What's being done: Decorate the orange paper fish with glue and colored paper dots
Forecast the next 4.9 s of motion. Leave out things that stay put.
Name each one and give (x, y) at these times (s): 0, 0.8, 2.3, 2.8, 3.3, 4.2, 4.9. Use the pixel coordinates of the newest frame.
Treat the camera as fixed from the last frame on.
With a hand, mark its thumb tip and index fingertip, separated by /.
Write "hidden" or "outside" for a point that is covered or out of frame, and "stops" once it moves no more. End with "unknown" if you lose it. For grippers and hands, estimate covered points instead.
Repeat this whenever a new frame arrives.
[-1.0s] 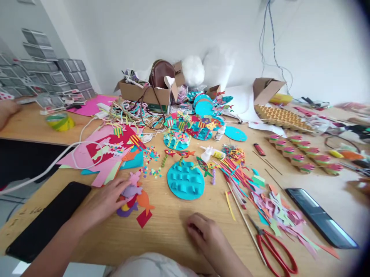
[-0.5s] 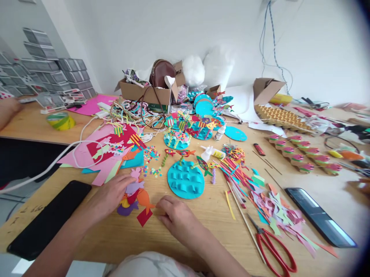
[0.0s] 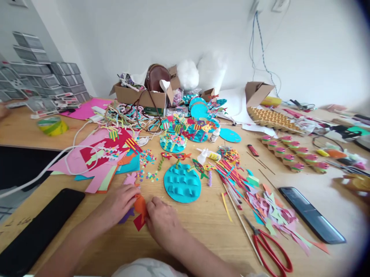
orange paper fish: (140, 205) (142, 202) (157, 189) (156, 185) (161, 187) (171, 196) (200, 212)
left hand: (135, 195)/(141, 196) (135, 201)/(146, 196) (142, 179)/(149, 177) (150, 181)/(151, 177) (154, 183)/(156, 179) (162, 190)/(165, 185) (138, 230)/(153, 225)
right hand: (151, 215)/(148, 212) (154, 207)/(151, 209) (163, 195)/(166, 193) (169, 192)/(170, 192) (168, 190)/(170, 192) (180, 194)/(182, 198) (208, 211)/(208, 215)

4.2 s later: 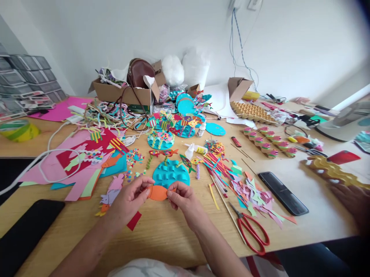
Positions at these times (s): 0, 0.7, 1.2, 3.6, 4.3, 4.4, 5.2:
orange paper fish: (158, 193) (189, 206) (182, 215) (185, 216) stops
white glue bottle with green label: (202, 129) (202, 129) (202, 129) (217, 121) (204, 222) (194, 225) (198, 223)
left hand: (149, 189)/(153, 184) (127, 232)/(143, 225) (157, 236)/(176, 227) (169, 228)/(180, 222) (187, 226)/(190, 203) (191, 225)/(194, 207) (184, 213)/(192, 212)
right hand: (168, 190)/(170, 194) (196, 203)/(197, 206) (190, 212)/(186, 213) (211, 121)/(213, 122) (209, 235)/(201, 225) (200, 235)/(193, 227) (197, 240)/(203, 218)

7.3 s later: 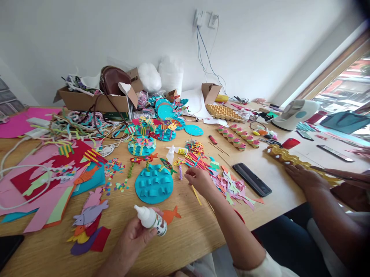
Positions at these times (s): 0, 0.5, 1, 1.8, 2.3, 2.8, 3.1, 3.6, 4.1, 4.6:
white glue bottle with green label: (153, 220) (154, 219) (156, 219) (160, 219) (164, 222) (178, 209) (190, 203) (193, 204) (195, 207) (196, 207)
right hand: (187, 175)/(186, 178) (173, 212)/(173, 216) (164, 241)/(161, 220) (161, 237)/(166, 216) (161, 236)/(167, 215) (180, 224)/(181, 202) (195, 214)/(192, 197) (196, 212)/(195, 196) (199, 212)/(195, 198) (201, 210)/(196, 196)

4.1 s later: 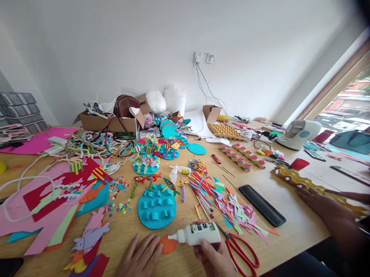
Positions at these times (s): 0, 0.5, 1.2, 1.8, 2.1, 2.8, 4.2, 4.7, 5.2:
white glue bottle with green label: (198, 234) (200, 234) (201, 235) (197, 235) (200, 234) (200, 236) (187, 237) (179, 233) (177, 231)
left hand: (150, 259)/(163, 247) (144, 258)/(161, 247) (153, 264)/(163, 247) (147, 264)/(161, 247) (148, 265)/(162, 247) (146, 263)/(160, 248) (149, 273)/(164, 253) outside/(165, 252) outside/(165, 253)
right hand: (203, 240)/(199, 223) (205, 239)/(200, 221) (204, 239)/(201, 223) (199, 239)/(197, 227) (201, 239)/(198, 228) (202, 238)/(201, 222) (182, 244)/(184, 232) (172, 240)/(177, 235) (170, 239)/(176, 236)

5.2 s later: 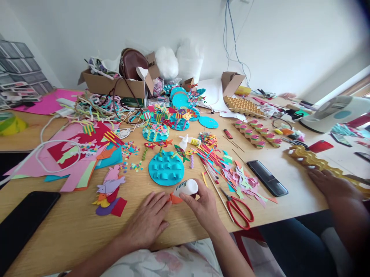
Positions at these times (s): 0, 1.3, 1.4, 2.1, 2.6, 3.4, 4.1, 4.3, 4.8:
white glue bottle with green label: (186, 189) (188, 189) (188, 190) (205, 186) (200, 193) (187, 189) stops
left hand: (163, 219)/(173, 203) (164, 219)/(173, 204) (164, 219)/(173, 203) (161, 211)/(173, 200) (161, 216)/(173, 205) (163, 218)/(173, 204) stops
right hand: (180, 193)/(185, 192) (181, 193)/(187, 193) (181, 193)/(187, 193) (211, 186)/(210, 181) (196, 196)/(198, 187) (180, 193)/(184, 189) (177, 193)/(182, 193) stops

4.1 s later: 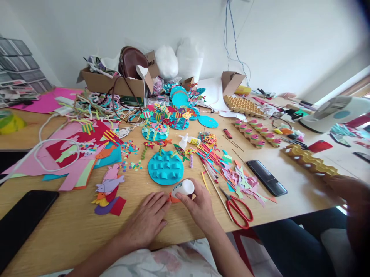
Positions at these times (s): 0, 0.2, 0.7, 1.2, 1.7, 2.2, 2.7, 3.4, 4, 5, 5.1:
white glue bottle with green label: (183, 189) (184, 187) (185, 189) (184, 194) (185, 194) (184, 191) (183, 187) (183, 188) (186, 186) (189, 192) (190, 193)
right hand: (176, 192)/(181, 192) (176, 191)/(180, 190) (177, 193)/(181, 192) (177, 198)/(181, 196) (177, 198)/(182, 197) (177, 194)/(182, 193) (176, 191)/(180, 189) (176, 192)/(180, 191) (177, 190)/(183, 189) (181, 195)/(188, 196) (181, 196)/(188, 195)

